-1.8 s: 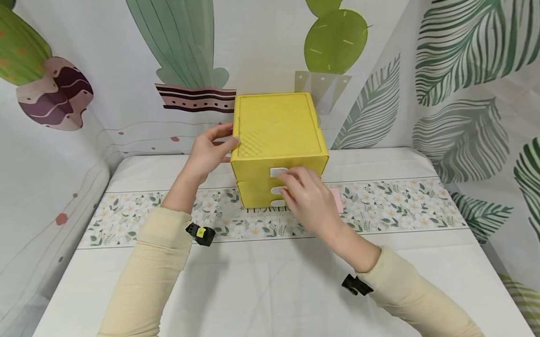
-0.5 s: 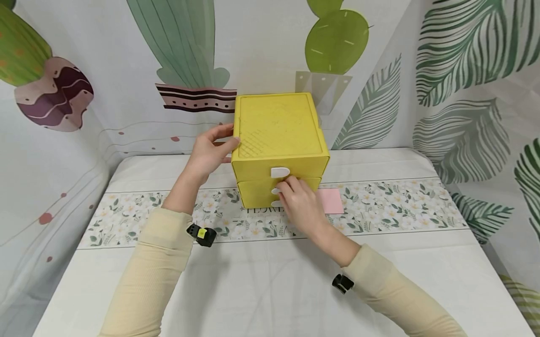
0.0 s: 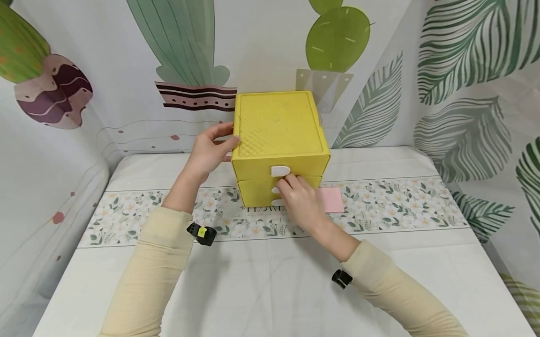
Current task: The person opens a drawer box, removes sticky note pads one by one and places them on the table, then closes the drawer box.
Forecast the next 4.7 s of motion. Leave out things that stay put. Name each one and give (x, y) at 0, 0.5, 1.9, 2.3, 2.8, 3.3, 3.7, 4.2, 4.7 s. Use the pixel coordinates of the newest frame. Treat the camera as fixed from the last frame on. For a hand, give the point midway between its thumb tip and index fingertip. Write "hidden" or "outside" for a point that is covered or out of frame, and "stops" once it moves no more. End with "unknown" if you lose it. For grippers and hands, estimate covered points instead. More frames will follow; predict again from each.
yellow plastic drawer with white handle: (273, 188) (273, 190) (281, 197) (282, 200) (282, 204) (283, 209) (284, 213) (284, 218) (284, 221)
right hand: (281, 187) (281, 191) (287, 211) (286, 218) (288, 224) (289, 236) (289, 244) (289, 256) (288, 264)

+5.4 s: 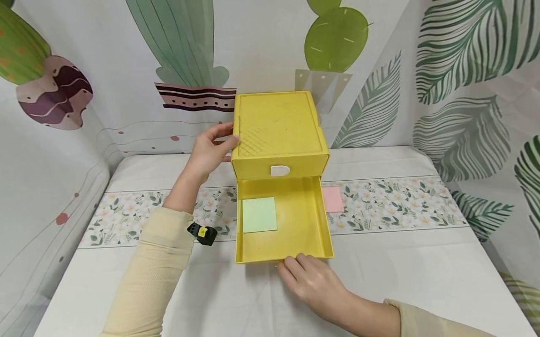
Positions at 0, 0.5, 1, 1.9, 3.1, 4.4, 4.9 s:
right hand: (288, 264) (287, 264) (280, 261) (265, 229) (255, 217) (263, 216) (264, 211)

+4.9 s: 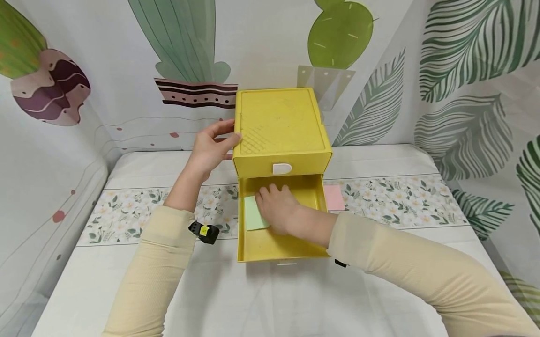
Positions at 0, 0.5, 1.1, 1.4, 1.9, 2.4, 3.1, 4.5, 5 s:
green sticky note pad: (257, 213) (258, 216) (265, 216) (270, 219) (287, 219) (311, 213) (346, 203) (359, 198) (359, 198)
right hand: (266, 210) (268, 212) (274, 214) (279, 216) (296, 216) (320, 211) (352, 204) (365, 200) (365, 200)

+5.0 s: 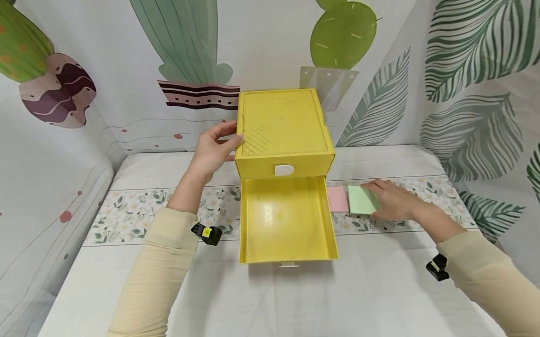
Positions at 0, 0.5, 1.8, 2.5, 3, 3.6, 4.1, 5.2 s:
right hand: (369, 201) (369, 200) (362, 198) (360, 197) (361, 198) (360, 200) (355, 208) (302, 263)

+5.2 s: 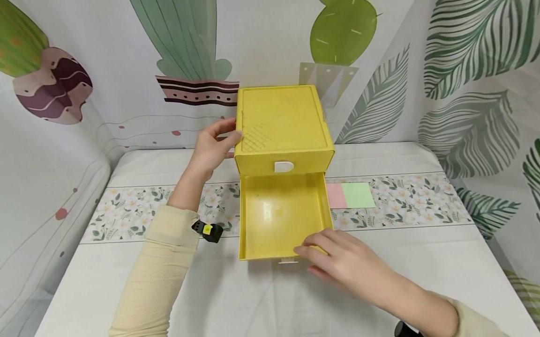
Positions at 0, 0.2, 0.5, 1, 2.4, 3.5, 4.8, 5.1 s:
yellow plastic drawer with white handle: (285, 217) (285, 217) (285, 217) (286, 217) (287, 214) (286, 201) (280, 187) (279, 186)
right hand: (303, 260) (294, 269) (292, 272) (291, 269) (292, 253) (289, 224) (288, 187) (285, 183)

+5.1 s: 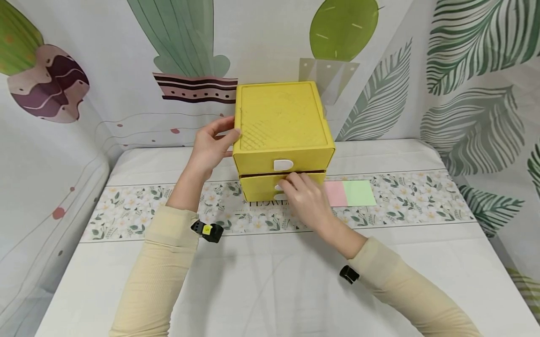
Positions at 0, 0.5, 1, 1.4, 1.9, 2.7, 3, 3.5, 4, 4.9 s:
right hand: (285, 182) (283, 180) (282, 180) (283, 180) (287, 191) (286, 196) (285, 197) (285, 196) (286, 197) (287, 203)

